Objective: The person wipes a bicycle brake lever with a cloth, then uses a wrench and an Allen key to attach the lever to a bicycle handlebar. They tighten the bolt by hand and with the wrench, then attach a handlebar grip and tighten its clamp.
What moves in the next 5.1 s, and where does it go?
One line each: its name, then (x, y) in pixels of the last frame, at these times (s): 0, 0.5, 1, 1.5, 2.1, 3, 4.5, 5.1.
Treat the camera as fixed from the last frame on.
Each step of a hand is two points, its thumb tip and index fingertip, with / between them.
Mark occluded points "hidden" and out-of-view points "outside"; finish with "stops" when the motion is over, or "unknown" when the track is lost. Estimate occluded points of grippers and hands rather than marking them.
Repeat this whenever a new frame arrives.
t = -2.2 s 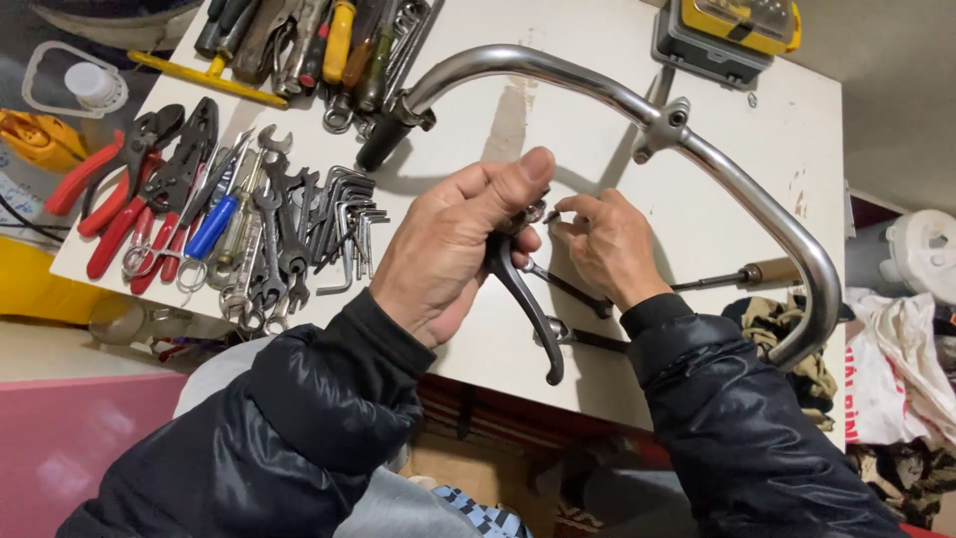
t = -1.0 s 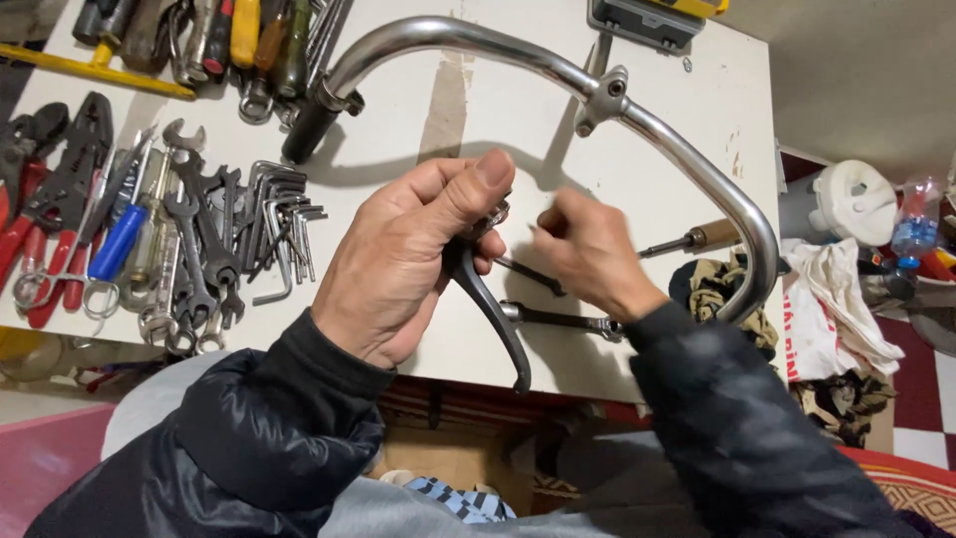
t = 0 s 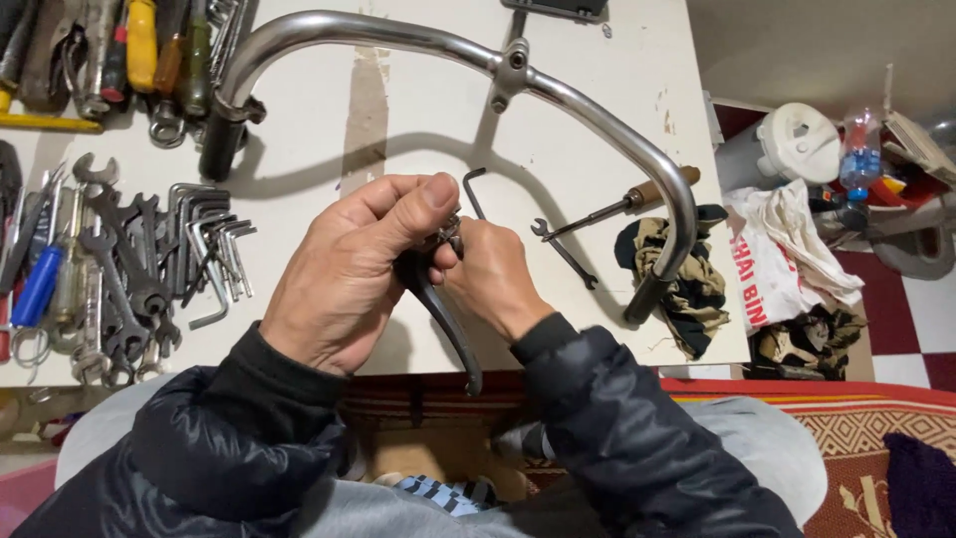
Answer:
black brake lever with metal clamp: (426, 296) (440, 301) (447, 303) (478, 324) (519, 351) (558, 348) (635, 289) (651, 290)
large steel wrench: (479, 272) (460, 249) stops
small open-ended wrench: (565, 254) (562, 250) (509, 233) stops
left hand: (444, 188)/(452, 196) (467, 196)/(470, 204) (474, 205)/(472, 215) (521, 238)/(514, 244) (575, 286)/(557, 286) (598, 277)/(612, 296) (673, 264)/(668, 236) (677, 269)/(677, 236)
right hand: (447, 264)/(455, 277) (568, 293)/(578, 263) (528, 282)/(534, 255) (547, 299)/(542, 298) (591, 328)/(587, 281) (614, 323)/(606, 294) (730, 252)/(725, 242) (722, 255)/(717, 245)

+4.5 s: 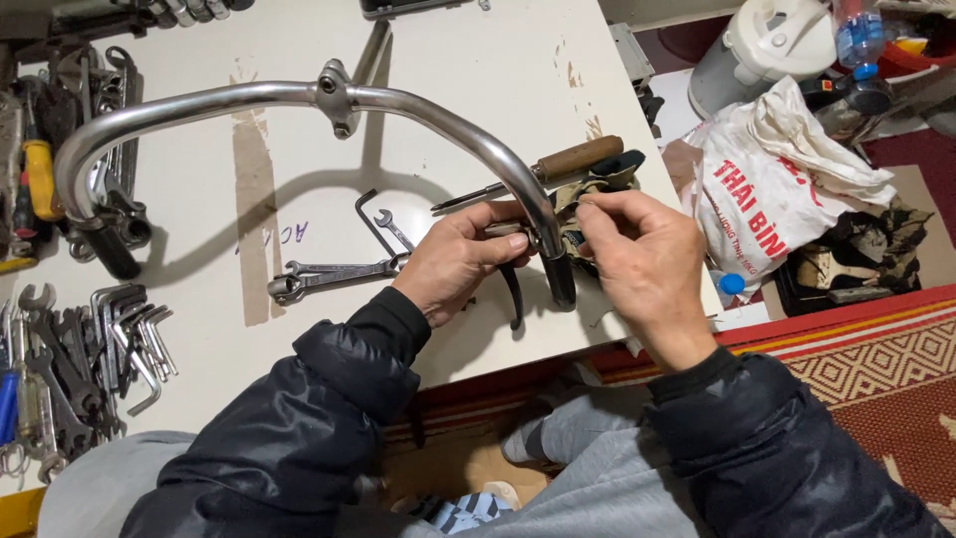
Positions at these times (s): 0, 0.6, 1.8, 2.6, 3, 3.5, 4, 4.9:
black brake lever with metal clamp: (508, 272) (518, 271) (518, 267) (528, 270) (519, 261) (520, 252) (527, 239) (540, 252)
left hand: (533, 237)/(536, 206) (540, 241)/(543, 203) (534, 242)/(539, 199) (529, 241)/(509, 224) (552, 266)/(533, 251) (554, 253)/(529, 250) (546, 253)/(525, 247) (537, 251)/(532, 244)
right hand: (587, 207)/(583, 197) (576, 214)/(571, 204) (551, 231)/(552, 200) (553, 226)/(551, 191) (548, 227)/(546, 195) (553, 232)/(543, 201) (554, 238)/(551, 198) (588, 236)/(594, 196)

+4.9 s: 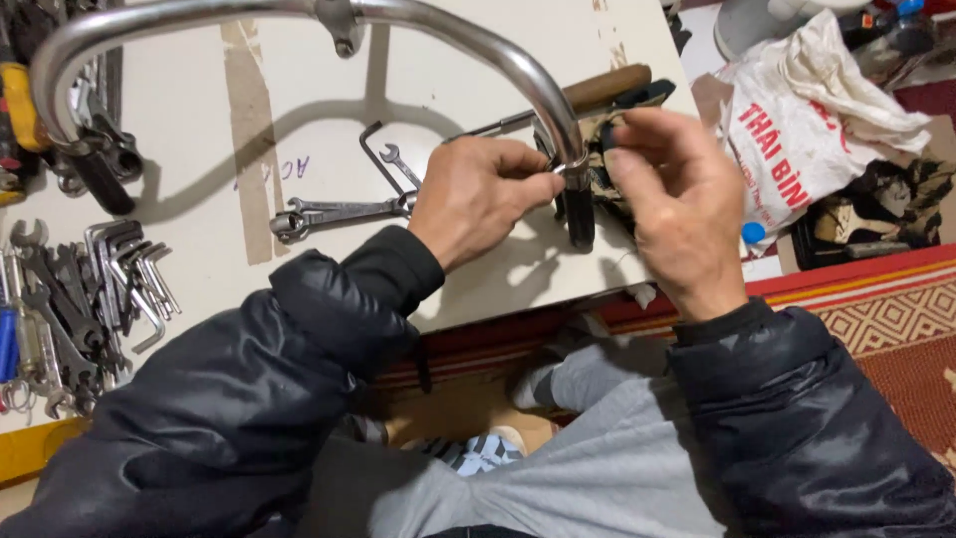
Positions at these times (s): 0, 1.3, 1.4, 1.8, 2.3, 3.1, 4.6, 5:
black brake lever with metal clamp: (559, 182) (558, 187) (560, 187) (558, 182) (554, 177) (552, 174) (557, 162) (557, 162)
left hand: (556, 181)/(549, 174) (556, 181)/(551, 160) (557, 182)/(551, 162) (557, 181)/(550, 161) (552, 179)/(546, 160) (551, 177)/(544, 160) (541, 183)/(543, 193) (487, 236)/(490, 223)
right hand: (614, 161)/(623, 115) (564, 239)/(561, 230) (590, 218)/(585, 212) (585, 189)/(575, 197) (582, 184)/(571, 198) (570, 179)/(561, 190) (579, 174)/(550, 187) (580, 173)/(545, 179)

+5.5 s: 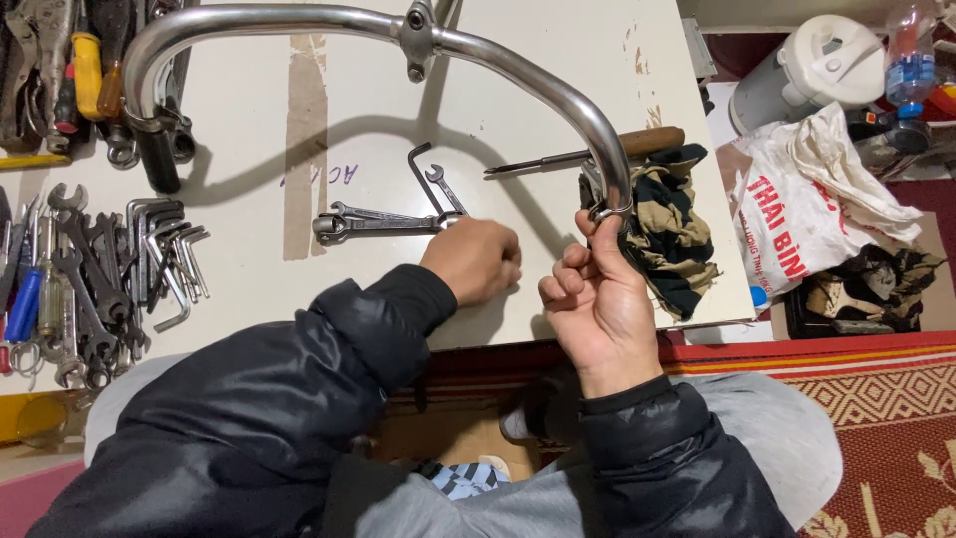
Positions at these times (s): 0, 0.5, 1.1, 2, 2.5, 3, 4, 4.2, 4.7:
small metal bolt: hidden (538, 205) (540, 203) (537, 199) (540, 203) (543, 204) (596, 210) (596, 211) hidden
left hand: (514, 270)/(512, 264) (533, 206)/(546, 195) (538, 198)/(551, 194) (531, 192)/(541, 192) (533, 197)/(542, 201) (539, 197)/(546, 202) (591, 208)/(590, 215) stops

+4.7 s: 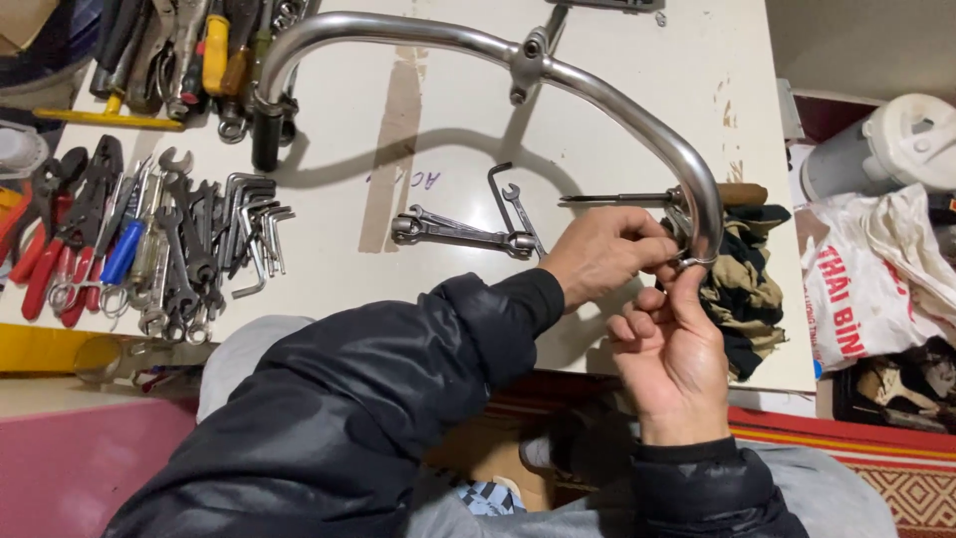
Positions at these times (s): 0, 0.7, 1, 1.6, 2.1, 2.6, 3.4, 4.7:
black brake lever with metal clamp: (678, 242) (676, 251) (675, 252) (676, 254) (676, 254) (676, 254) (676, 256) (678, 262)
right hand: (699, 268)/(660, 267) (701, 267)/(681, 283) (696, 266)/(689, 276) (704, 267)/(686, 280) (697, 275)/(701, 275) stops

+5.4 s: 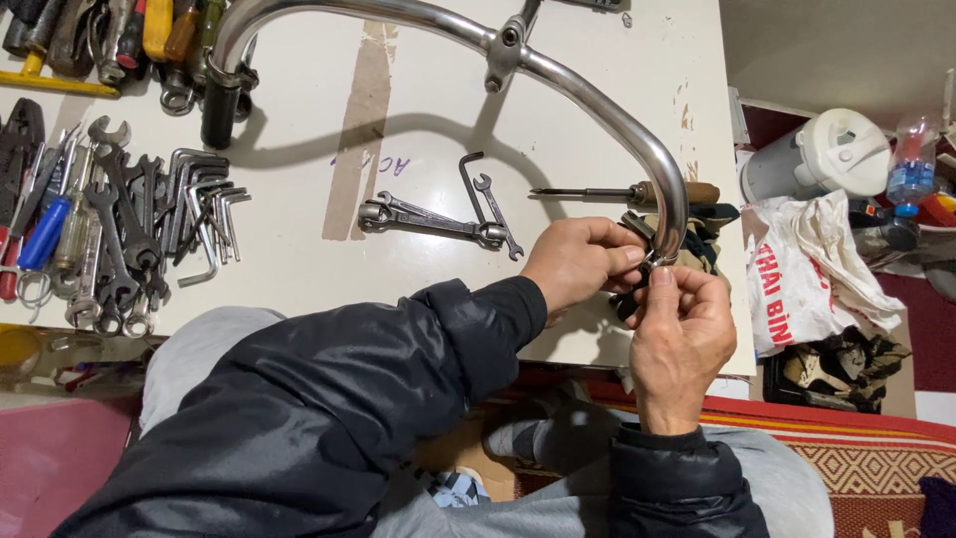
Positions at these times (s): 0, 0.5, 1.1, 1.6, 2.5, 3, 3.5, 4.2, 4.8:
right hand: (667, 270)/(664, 271) (667, 270)/(664, 271) (682, 258)/(654, 280) (674, 258)/(667, 272) (695, 262)/(672, 273) (677, 264)/(657, 279) (671, 264)/(657, 277) (684, 264)/(667, 271) (668, 269)/(670, 268)

